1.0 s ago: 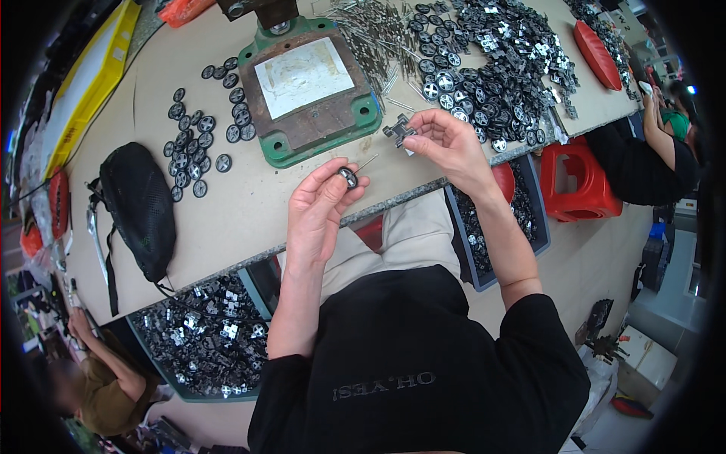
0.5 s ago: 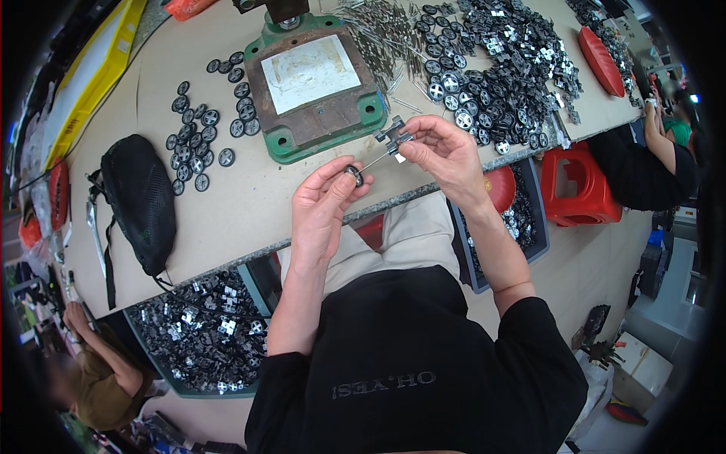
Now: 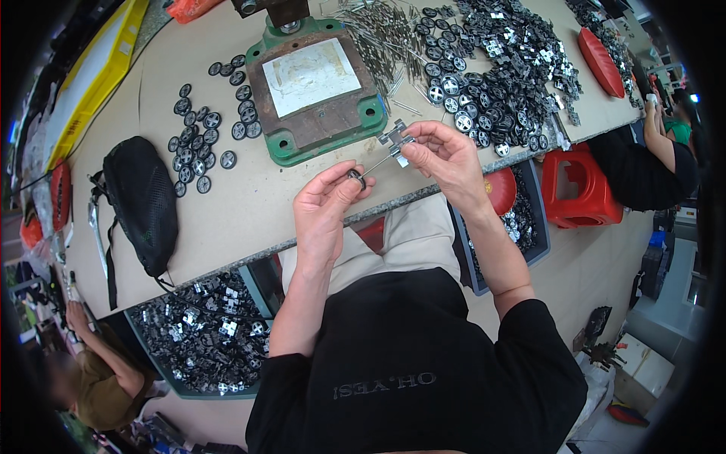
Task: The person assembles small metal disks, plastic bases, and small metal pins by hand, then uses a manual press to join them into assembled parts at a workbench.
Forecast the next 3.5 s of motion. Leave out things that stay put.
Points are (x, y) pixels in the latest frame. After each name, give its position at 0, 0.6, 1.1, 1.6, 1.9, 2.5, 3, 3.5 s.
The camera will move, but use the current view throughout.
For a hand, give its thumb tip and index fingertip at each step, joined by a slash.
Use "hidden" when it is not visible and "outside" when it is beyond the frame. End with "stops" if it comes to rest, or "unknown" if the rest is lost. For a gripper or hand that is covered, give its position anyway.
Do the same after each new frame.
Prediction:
small black and silver base: (397, 141) (399, 148) (398, 152) (379, 164) (374, 167) (372, 164) stops
black spoked wheel disk: hidden hidden hidden hidden hidden (420, 128) (399, 149) (395, 150)
left hand: (352, 181)/(353, 162) (353, 180)/(354, 160) (356, 179)/(351, 160) (369, 185)/(360, 161) (359, 179)/(359, 156) (355, 175)/(361, 156) (360, 177)/(362, 157) (361, 178)/(356, 156)
right hand: (407, 147)/(403, 135) (406, 157)/(407, 139) (401, 165)/(402, 149) (386, 180)/(387, 163) (394, 175)/(390, 162) (431, 133)/(435, 122) (406, 160)/(402, 145) (404, 163)/(404, 148)

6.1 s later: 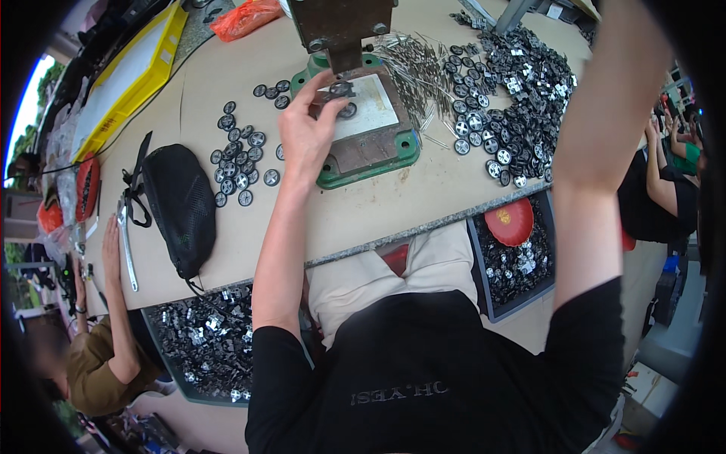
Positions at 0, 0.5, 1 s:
left hand: (341, 102)/(321, 77) (197, 330)/(179, 313) (273, 181)/(263, 164)

